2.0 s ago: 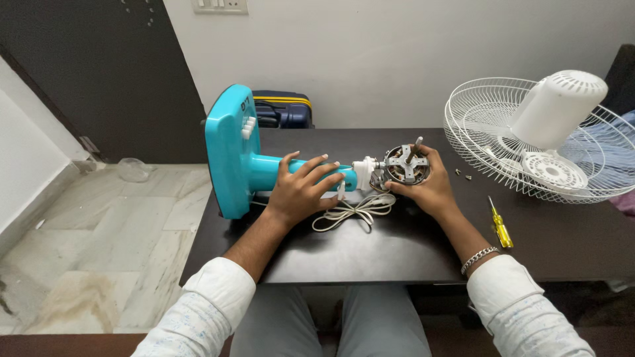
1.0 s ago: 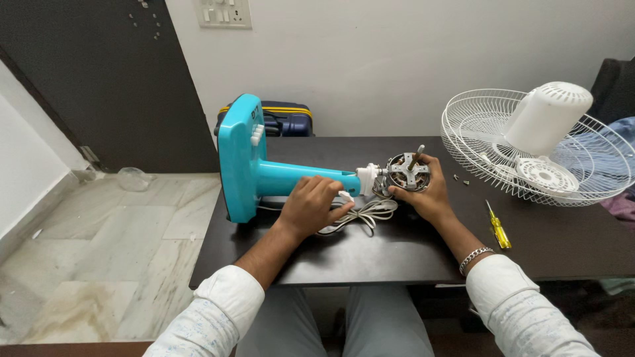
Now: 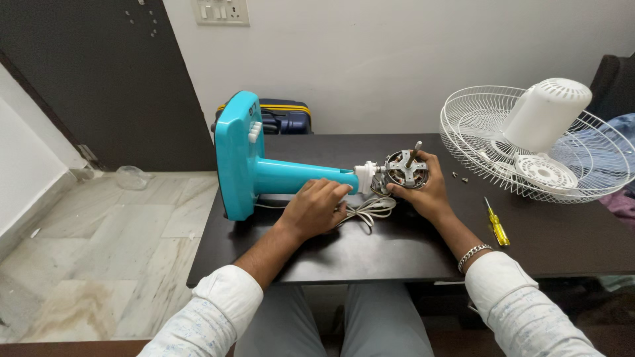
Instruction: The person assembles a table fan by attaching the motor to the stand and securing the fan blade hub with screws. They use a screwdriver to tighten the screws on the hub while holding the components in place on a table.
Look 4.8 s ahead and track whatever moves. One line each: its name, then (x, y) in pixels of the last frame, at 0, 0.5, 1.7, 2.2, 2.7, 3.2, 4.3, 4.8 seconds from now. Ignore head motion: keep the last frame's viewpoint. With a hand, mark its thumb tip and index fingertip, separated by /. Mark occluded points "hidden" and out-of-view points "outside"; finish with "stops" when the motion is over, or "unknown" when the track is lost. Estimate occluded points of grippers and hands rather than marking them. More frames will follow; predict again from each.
left hand: (343, 204)/(348, 185) (347, 201)/(345, 184) (343, 203)/(343, 187) (344, 193)/(340, 184) (347, 205)/(355, 196) (342, 203)/(349, 189) (352, 202)/(348, 189) (348, 202)/(346, 182)

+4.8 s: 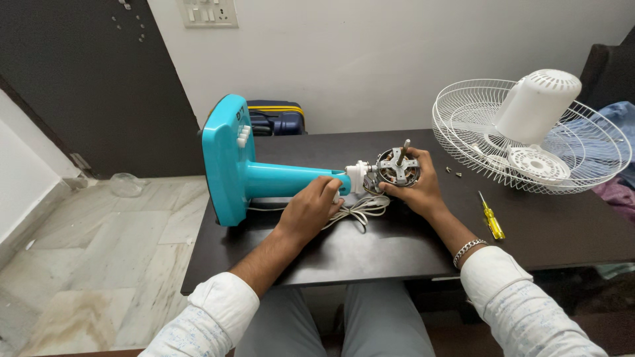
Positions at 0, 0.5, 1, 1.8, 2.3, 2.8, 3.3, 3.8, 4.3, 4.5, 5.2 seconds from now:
turquoise fan stand with motor: (275, 180) (275, 178) (275, 180) (273, 179) (272, 178) (272, 182) (272, 180) (272, 181) (267, 173) (261, 166) (258, 169)
bundled white power cord: (357, 209) (357, 209) (357, 209) (357, 209) (357, 209) (362, 210) (261, 236) (204, 223) (205, 210) (199, 202) hidden
left hand: (340, 202)/(338, 182) (333, 199)/(344, 189) (331, 202)/(349, 187) (334, 201)/(339, 203) (341, 198)/(337, 199) (364, 235)/(376, 218) (272, 257)/(245, 252) (240, 231)/(194, 178) (229, 200)/(204, 183) (223, 195)/(196, 180) (229, 207)/(188, 174)
right hand: (380, 186)/(403, 151) (380, 185)/(404, 150) (380, 187)/(404, 151) (382, 189)/(406, 153) (380, 190)/(405, 153) (377, 188)/(401, 152) (378, 184)/(399, 147) (383, 186)/(401, 141) (385, 205)/(393, 157) (375, 210)/(383, 161) (375, 214)/(377, 169)

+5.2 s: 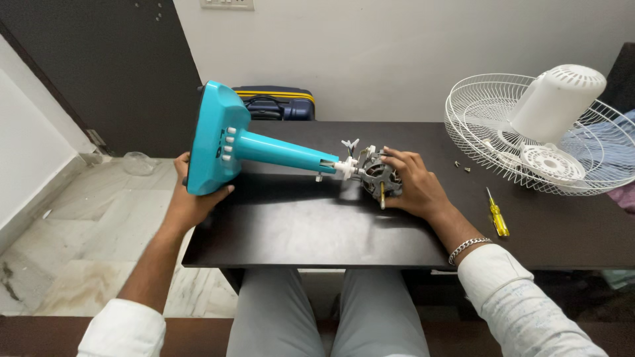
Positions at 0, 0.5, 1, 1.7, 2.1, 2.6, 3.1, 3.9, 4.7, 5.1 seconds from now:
round white slotted motor cover: (553, 164) (553, 164) (553, 164) (553, 164) (553, 164) (553, 164) (549, 144) (395, 157) (390, 175) (388, 167)
left hand: (234, 186)/(195, 150) (314, 224)/(302, 190) (369, 190)/(387, 145) (371, 187)/(382, 142) (375, 183)/(380, 141) (372, 181)/(379, 140) (370, 183)/(378, 140) (373, 180)/(370, 142) (370, 160)/(376, 140) (370, 162)/(377, 138)
right hand: (379, 204)/(385, 158) (382, 194)/(392, 147) (382, 193)/(394, 149) (383, 200)/(403, 143) (423, 160)/(436, 153) (546, 162)/(588, 150) (555, 139)/(565, 133) (408, 164)/(421, 151) (419, 181)/(406, 156) (398, 187)/(411, 152)

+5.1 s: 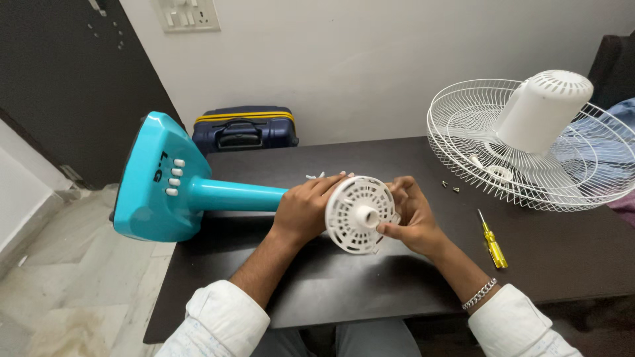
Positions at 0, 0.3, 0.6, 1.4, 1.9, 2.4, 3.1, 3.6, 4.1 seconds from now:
round white slotted motor cover: (361, 214) (389, 202) (405, 191) (352, 211) (352, 208) (354, 207) (350, 203) (355, 202) (360, 202)
left hand: (345, 202)/(349, 176) (350, 220)/(350, 175) (350, 223)/(347, 176) (342, 202)/(343, 174) (337, 193)/(333, 171) (340, 199)/(328, 163) (341, 203)/(338, 172) (336, 207)/(343, 181) (345, 240)/(357, 179)
right hand: (378, 229)/(389, 187) (392, 215)/(397, 169) (389, 203)/(411, 158) (371, 222)/(379, 174) (370, 217)/(382, 169) (353, 242)/(372, 181) (355, 239)/(387, 185) (355, 230)/(378, 166) (366, 203)/(377, 173)

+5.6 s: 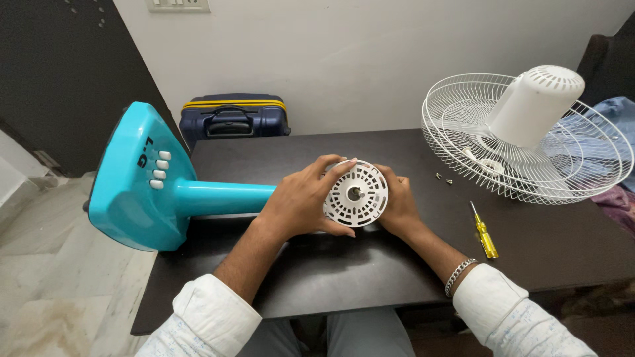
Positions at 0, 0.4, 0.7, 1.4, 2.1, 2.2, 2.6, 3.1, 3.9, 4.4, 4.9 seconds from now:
right hand: (358, 201)/(369, 168) (359, 203)/(370, 170) (358, 202)/(369, 168) (355, 199)/(364, 165) (353, 209)/(369, 165) (350, 212)/(367, 165) (351, 207)/(363, 163) (361, 201)/(368, 172) (361, 232)/(372, 160) (450, 183)/(446, 176) (439, 174)/(431, 173)

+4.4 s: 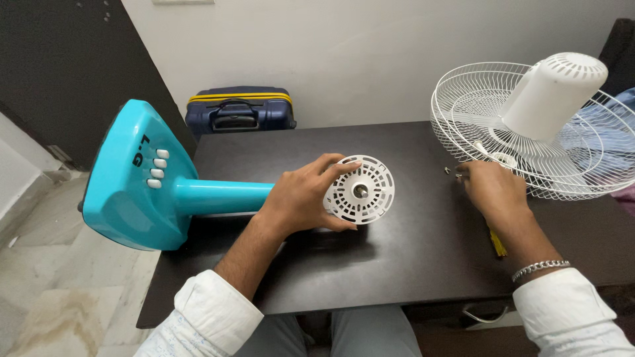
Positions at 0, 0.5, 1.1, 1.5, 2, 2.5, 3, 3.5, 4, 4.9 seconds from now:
small metal screw: (447, 171) (444, 171) (424, 170) (406, 170) (375, 170) (359, 170) (369, 172) (368, 169) (362, 169) (363, 173)
left hand: (353, 229)/(357, 164) (354, 227)/(357, 162) (354, 229)/(358, 164) (352, 230)/(356, 164) (351, 228)/(356, 163) (353, 229)/(351, 166) (353, 228)/(355, 166) (353, 229)/(356, 166) (354, 228)/(353, 165) (340, 210)/(356, 167)
right hand: (460, 179)/(457, 171) (449, 170)/(441, 168) (417, 196)/(420, 195) (406, 178)/(403, 169) (382, 172)/(379, 160) (360, 178)/(358, 166) (364, 181)/(366, 171) stops

